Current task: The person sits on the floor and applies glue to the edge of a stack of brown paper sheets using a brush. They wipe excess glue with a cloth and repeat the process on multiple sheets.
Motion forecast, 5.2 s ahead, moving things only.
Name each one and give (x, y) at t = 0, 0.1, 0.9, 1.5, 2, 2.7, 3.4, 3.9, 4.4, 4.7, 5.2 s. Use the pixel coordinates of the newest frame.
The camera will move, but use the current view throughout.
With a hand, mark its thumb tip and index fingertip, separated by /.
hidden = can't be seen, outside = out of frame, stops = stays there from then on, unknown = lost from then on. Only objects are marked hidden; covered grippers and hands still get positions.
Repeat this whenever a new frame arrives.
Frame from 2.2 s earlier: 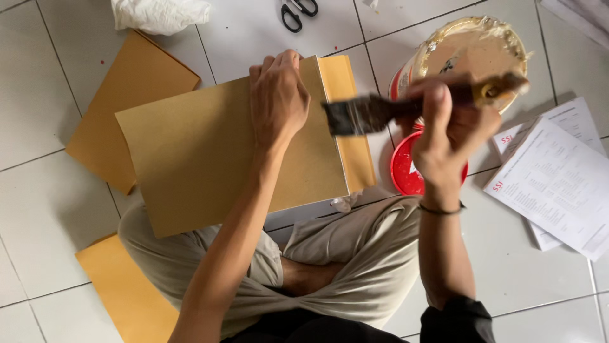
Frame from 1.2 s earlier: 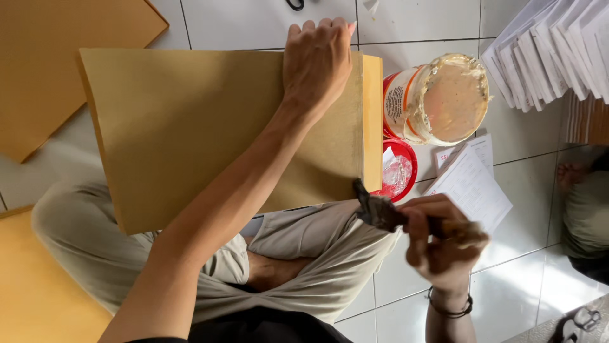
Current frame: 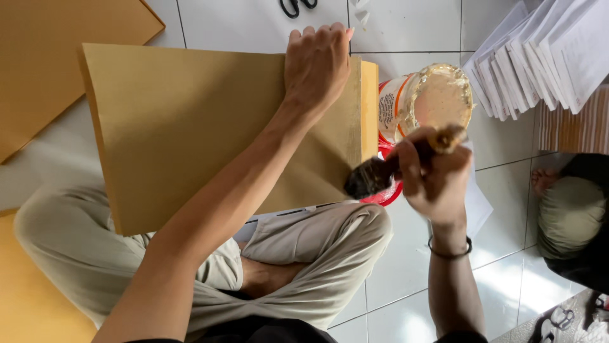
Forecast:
glue brush with dark handle: (400, 162) (394, 120) outside (432, 5) (392, 59) (394, 206) (382, 21) (427, 180) (403, 164) stops
left hand: (349, 32)/(336, 46) (350, 26)/(338, 50) outside/(328, 1) outside/(328, 3) outside/(329, 1) outside/(326, 15) outside/(332, 3) outside/(346, 2) outside/(353, 31) (357, 101)/(349, 115) (358, 142)/(345, 154)
right hand: (406, 140)/(394, 156) (394, 90)/(384, 113) outside outside (384, 13)/(378, 41) (401, 200)/(426, 207) outside/(383, 0) (459, 174)/(442, 178) (414, 174)/(433, 170) (396, 182)/(392, 170) (391, 183)/(391, 185)

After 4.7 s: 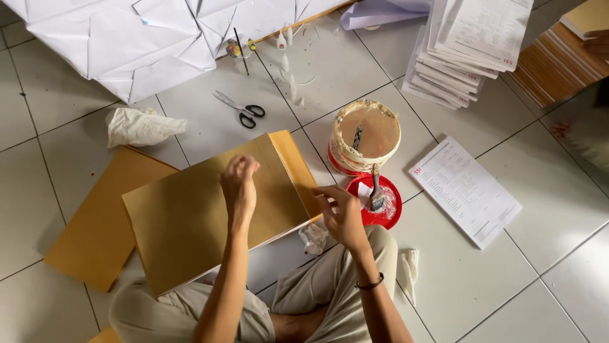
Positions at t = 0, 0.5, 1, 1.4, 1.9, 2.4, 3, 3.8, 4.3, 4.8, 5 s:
small crumpled white cloth: (313, 237) (313, 237) (313, 237) (313, 237) (306, 238) (341, 221) (309, 217) (292, 183) (283, 158) (302, 190) (317, 179)
left hand: (252, 160)/(258, 170) (275, 183)/(278, 195) (290, 180)/(284, 192) (286, 188)/(283, 192) (281, 192)/(277, 201) (283, 198)/(278, 207) (280, 197)/(276, 204) (269, 159)/(264, 169) stops
right hand: (319, 197)/(312, 190) (315, 199)/(316, 200) (299, 202)/(298, 202) (296, 209)/(300, 214) (299, 247)/(306, 226) (337, 221)/(341, 220) (299, 212)/(300, 216) (287, 190)/(286, 185) (279, 164)/(277, 165) (294, 183)/(300, 189) (315, 170)/(312, 174)

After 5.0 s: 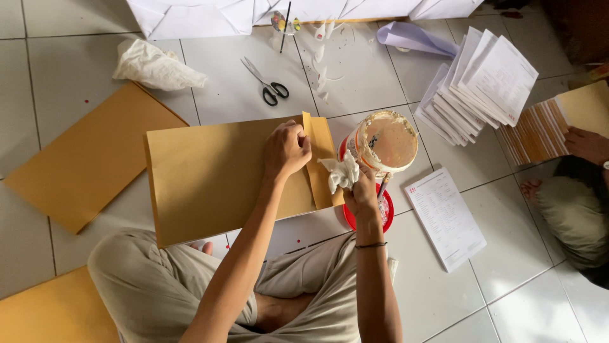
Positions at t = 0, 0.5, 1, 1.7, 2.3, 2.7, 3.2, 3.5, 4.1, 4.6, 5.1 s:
small crumpled white cloth: (342, 171) (320, 172) (312, 140) (308, 127) (318, 160) (324, 181) (306, 123) (319, 177) (312, 189) (296, 110) (302, 155)
left hand: (306, 140)/(298, 145) (306, 140)/(298, 146) (303, 137)/(298, 145) (304, 125)/(298, 128) (299, 127)/(294, 132) (295, 126)/(287, 136) (298, 124)/(296, 119) (296, 121)/(295, 119) (288, 119)/(291, 122) (283, 115)/(291, 123) (285, 113)/(287, 122)
right hand: (348, 163)/(342, 165) (319, 175)/(323, 168) (316, 146)/(316, 142) (310, 131)/(315, 131) unknown

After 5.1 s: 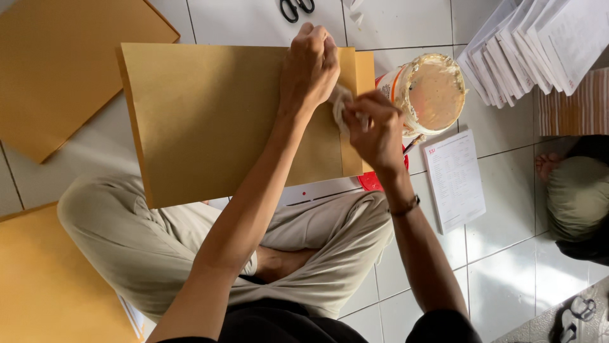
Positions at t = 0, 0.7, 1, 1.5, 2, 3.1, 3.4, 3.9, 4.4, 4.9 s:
small crumpled white cloth: (341, 105) (341, 33) (337, 121) (337, 88) (341, 167) (392, 153) (345, 137) (338, 106) (359, 153) (356, 85)
left hand: (325, 37)/(326, 52) (326, 21)/(328, 46) (324, 21)/(326, 33) (324, 17)/(319, 38) (325, 22)/(321, 38) (331, 18)/(325, 36) (333, 18)/(326, 37) (329, 19)/(323, 39) (326, 31)/(328, 44) (327, 33)/(323, 55)
right hand: (345, 109)/(347, 111) (337, 44)/(340, 52) (341, 122)/(344, 128) (341, 88)/(343, 98) (346, 166)/(347, 168) (394, 156)/(398, 143) (367, 145)/(352, 134) (348, 115)/(339, 103) (361, 161)/(360, 146) (359, 88)/(358, 89)

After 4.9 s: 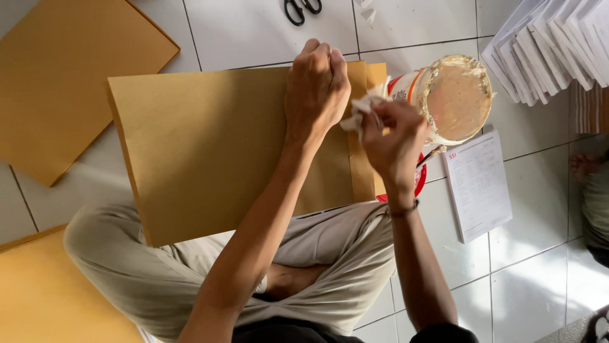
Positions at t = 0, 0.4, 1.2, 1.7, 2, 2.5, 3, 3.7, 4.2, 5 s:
paper pad with brown cover: (245, 148) (245, 148) (245, 148) (245, 148) (245, 148) (245, 148) (255, 150) (252, 156) (241, 196) outside
small crumpled white cloth: (364, 110) (360, 104) (342, 90) (369, 174) (352, 107) (352, 154) (320, 187) (313, 188) (320, 199) (322, 199)
left hand: (331, 55)/(327, 79) (337, 62)/(333, 75) (339, 58)/(332, 72) (336, 53)/(334, 75) (338, 63)/(335, 76) (364, 70)/(358, 75) (369, 230)/(383, 206) (306, 225)/(344, 213) (255, 276)/(251, 286) outside
right hand: (369, 113)/(367, 113) (374, 120)/(378, 125) (353, 107)/(355, 107) (379, 195)/(383, 195) (371, 114)/(373, 118) (376, 183)/(380, 183) (341, 218)/(347, 212) (337, 224)/(345, 212) (335, 255)/(348, 235) outside

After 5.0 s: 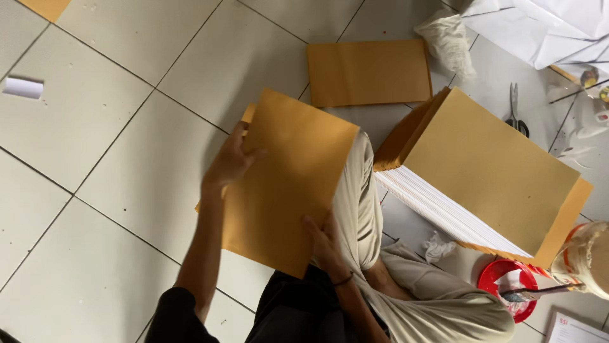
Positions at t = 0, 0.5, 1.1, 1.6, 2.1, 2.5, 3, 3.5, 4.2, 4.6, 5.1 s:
paper pad with brown cover: (281, 181) (266, 171) (271, 170) (299, 152) stops
small crumpled white cloth: (439, 249) (439, 249) (439, 249) (439, 249) (462, 264) outside stops
small folded white cloth: outside outside outside outside outside outside (554, 319) (515, 257) stops
left hand: (270, 152)/(261, 135) (253, 143)/(242, 127) (255, 146)/(243, 128) (425, 184)/(417, 164) (486, 222)/(496, 217) (578, 242)/(592, 244) (588, 222)/outside (583, 186)/(583, 177) (587, 187)/(587, 179) (592, 173)/(585, 177) (592, 169)/(578, 172)
right hand: (308, 214)/(311, 200) (279, 206)/(286, 192) (284, 203)/(302, 181) (413, 245)/(423, 238) (470, 271)/(482, 270) outside (556, 319)/(561, 320) (539, 263)/(559, 268) (555, 259)/(569, 258) (550, 259)/(567, 261) outside

